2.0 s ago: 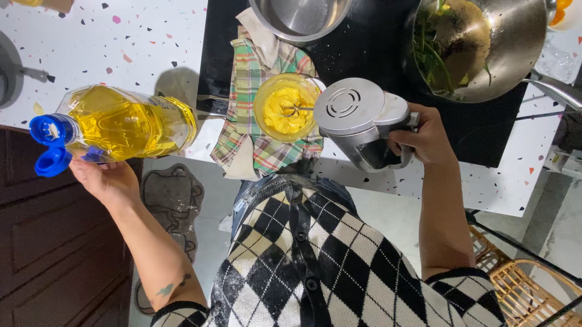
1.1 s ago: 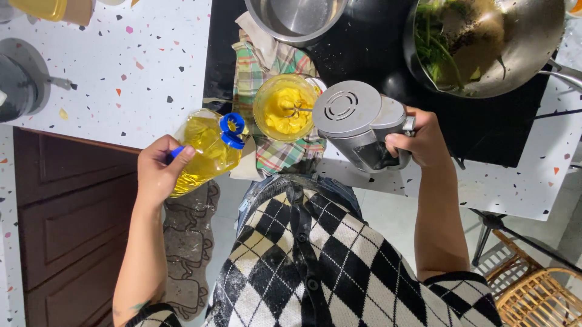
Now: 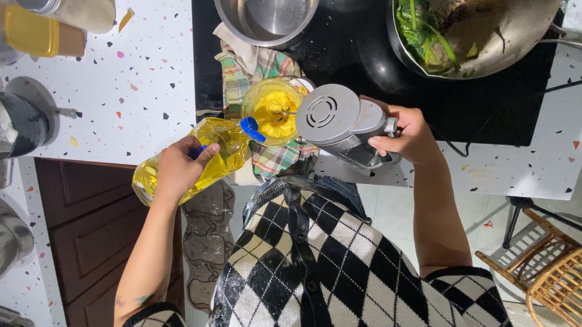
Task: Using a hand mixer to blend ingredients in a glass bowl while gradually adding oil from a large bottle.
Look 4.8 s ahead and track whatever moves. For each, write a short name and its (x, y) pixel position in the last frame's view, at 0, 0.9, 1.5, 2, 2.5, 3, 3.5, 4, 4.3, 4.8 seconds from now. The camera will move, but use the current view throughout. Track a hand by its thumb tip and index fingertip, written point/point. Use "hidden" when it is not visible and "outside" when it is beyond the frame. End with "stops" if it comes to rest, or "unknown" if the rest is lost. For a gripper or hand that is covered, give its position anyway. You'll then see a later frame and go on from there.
large oil bottle with blue cap: (196, 162) (198, 160) (203, 154) (177, 143) (123, 135) (115, 145) stops
silver and black hand mixer: (346, 127) (346, 128) (348, 126) (347, 125) (334, 115) (284, 106) (260, 110) (260, 106) (261, 108) (261, 120)
left hand: (218, 147)/(201, 156) (220, 145)/(202, 155) (210, 143)/(196, 156) (154, 142)/(154, 154) (95, 162)/(106, 166) (110, 180)/(103, 175) (293, 145)/(244, 99) (296, 142)/(239, 98) (295, 141)/(246, 99) (295, 140)/(268, 109)
right hand: (373, 141)/(363, 103) (373, 142)/(364, 103) (374, 140)/(364, 105) (373, 136)/(361, 105) (353, 115)/(348, 82) (269, 96)/(269, 55) (222, 105)/(228, 72) (223, 101)/(229, 71) (225, 103)/(229, 73) (220, 115)/(227, 85)

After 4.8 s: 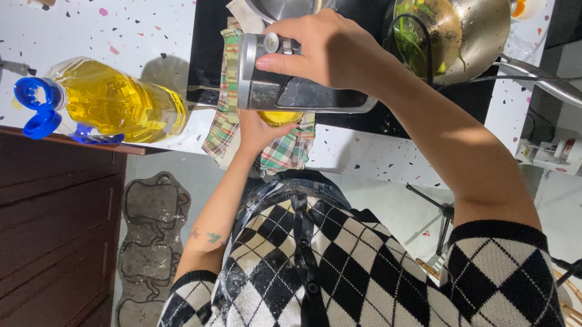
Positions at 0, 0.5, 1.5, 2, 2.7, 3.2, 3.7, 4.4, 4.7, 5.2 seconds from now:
silver and black hand mixer: (300, 80) (304, 80) (307, 80) (308, 79) (316, 78) (322, 88) (307, 80) (306, 82) (324, 86) (314, 93)
left hand: (293, 127)/(270, 94) (295, 127)/(269, 89) (295, 127)/(250, 77) (296, 127)/(243, 77) (296, 128)/(236, 78) (297, 127)/(235, 77) (296, 126)/(244, 78) (296, 127)/(249, 79) (298, 126)/(238, 78) (299, 126)/(242, 78)
right hand: (265, 67)/(269, 42) (268, 65)/(270, 42) (273, 64)/(273, 43) (275, 61)/(272, 38) (282, 59)/(276, 35) (286, 78)/(285, 50) (275, 62)/(276, 37) (272, 64)/(271, 42) (284, 74)/(284, 54) (279, 83)/(275, 59)

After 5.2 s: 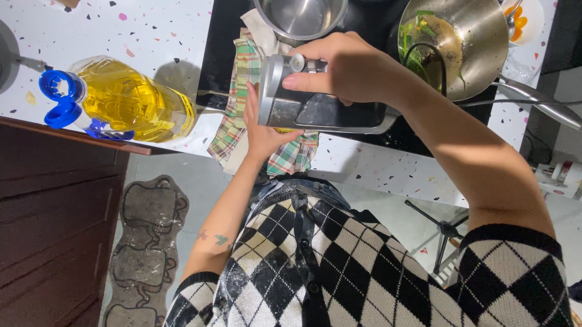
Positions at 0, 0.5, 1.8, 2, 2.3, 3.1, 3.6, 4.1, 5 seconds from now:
silver and black hand mixer: (321, 98) (314, 97) (335, 86) (314, 89) (331, 86) (326, 100) (327, 101) (332, 100) (324, 88)
left hand: (303, 132)/(250, 84) (300, 134)/(265, 89) (302, 132)/(247, 83) (301, 133)/(257, 84) (303, 133)/(248, 84) (302, 132)/(250, 83) (304, 132)/(250, 83) (304, 131)/(249, 83) (303, 131)/(245, 83)
right hand: (289, 87)/(286, 65) (281, 88)/(277, 64) (303, 66)/(305, 47) (286, 77)/(289, 48) (300, 66)/(301, 52) (297, 89)/(291, 66) (297, 91)/(288, 70) (303, 88)/(294, 69) (303, 62)/(295, 51)

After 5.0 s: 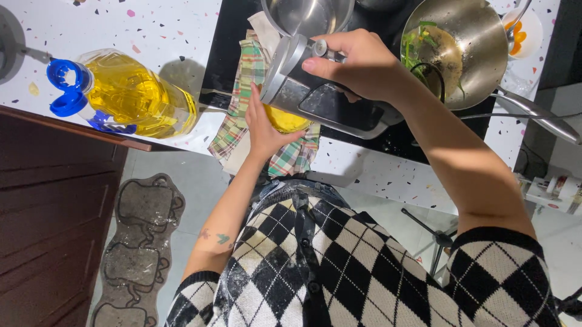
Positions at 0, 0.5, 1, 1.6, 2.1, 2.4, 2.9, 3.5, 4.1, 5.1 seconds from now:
large oil bottle with blue cap: (129, 93) (129, 93) (129, 93) (129, 93) (129, 93) (129, 93) (129, 93) (129, 93) (130, 88) (141, 100)
silver and black hand mixer: (327, 92) (335, 88) (331, 90) (339, 87) (329, 93) (336, 91) (335, 101) (357, 91) (356, 97) (358, 109)
left hand: (304, 134)/(249, 85) (305, 134)/(250, 84) (304, 134)/(250, 85) (305, 134)/(251, 84) (304, 133)/(261, 86) (305, 133)/(251, 84) (305, 133)/(251, 85) (305, 135)/(251, 85) (143, 131)/(122, 130) (90, 134)/(98, 129)
right hand: (308, 65)/(301, 54) (319, 62)/(310, 52) (313, 67)/(302, 55) (320, 62)/(317, 56) (327, 65)/(297, 53) (336, 83)/(314, 52) (337, 111)/(315, 63) (364, 93)/(349, 57) (372, 102)/(363, 68) (377, 117)/(371, 92)

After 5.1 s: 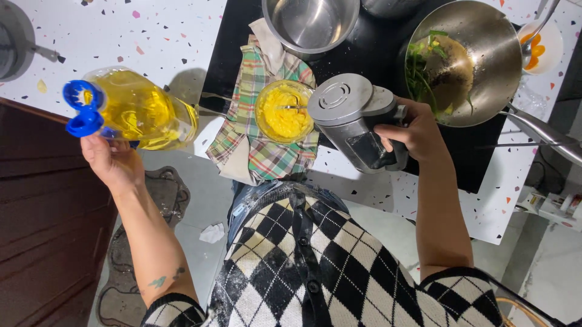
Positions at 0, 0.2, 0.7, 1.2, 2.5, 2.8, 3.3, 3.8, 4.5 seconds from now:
large oil bottle with blue cap: (136, 109) (163, 125) (209, 149) (215, 149) (223, 141) (203, 131) (125, 97) stops
silver and black hand mixer: (357, 123) (358, 122) (358, 124) (358, 124) (356, 109) (338, 101) (313, 92) (306, 92) (305, 96)
left hand: (91, 137)/(99, 131) (121, 139)/(122, 149) (203, 144)/(192, 156) (221, 139)/(204, 154) (207, 132)/(197, 146) (166, 125)/(161, 142) (75, 123)/(89, 124) (304, 137)/(251, 95) (314, 130)/(278, 100)
right hand: (377, 133)/(371, 107) (378, 132)/(372, 106) (376, 134)/(370, 107) (374, 138)/(369, 105) (358, 110)/(354, 72) (321, 90)/(321, 49) (279, 78)/(293, 45) (271, 77)/(285, 53) (267, 80)/(282, 50)

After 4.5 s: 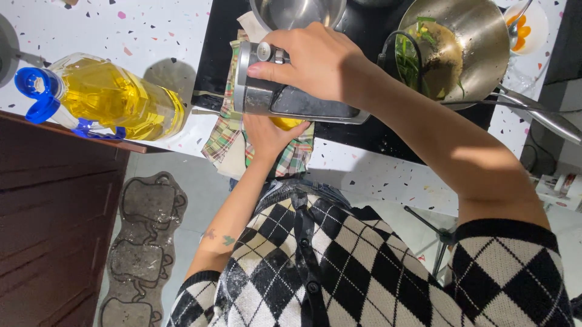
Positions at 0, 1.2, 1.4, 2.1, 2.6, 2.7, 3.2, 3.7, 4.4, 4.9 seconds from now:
silver and black hand mixer: (296, 87) (311, 94) (321, 90) (321, 85) (328, 84) (321, 84) (327, 84) (329, 90) (327, 82) (330, 85)
left hand: (307, 124)/(269, 96) (307, 124)/(272, 90) (307, 122)/(255, 84) (307, 125)/(253, 86) stops
right hand: (257, 73)/(270, 42) (267, 81)/(282, 64) (277, 79)/(290, 58) (283, 74)/(290, 49) (290, 70)/(299, 48) (286, 67)/(289, 44) (290, 71)/(296, 51) (292, 81)/(295, 66) (292, 66)/(299, 53) (297, 71)/(296, 47)

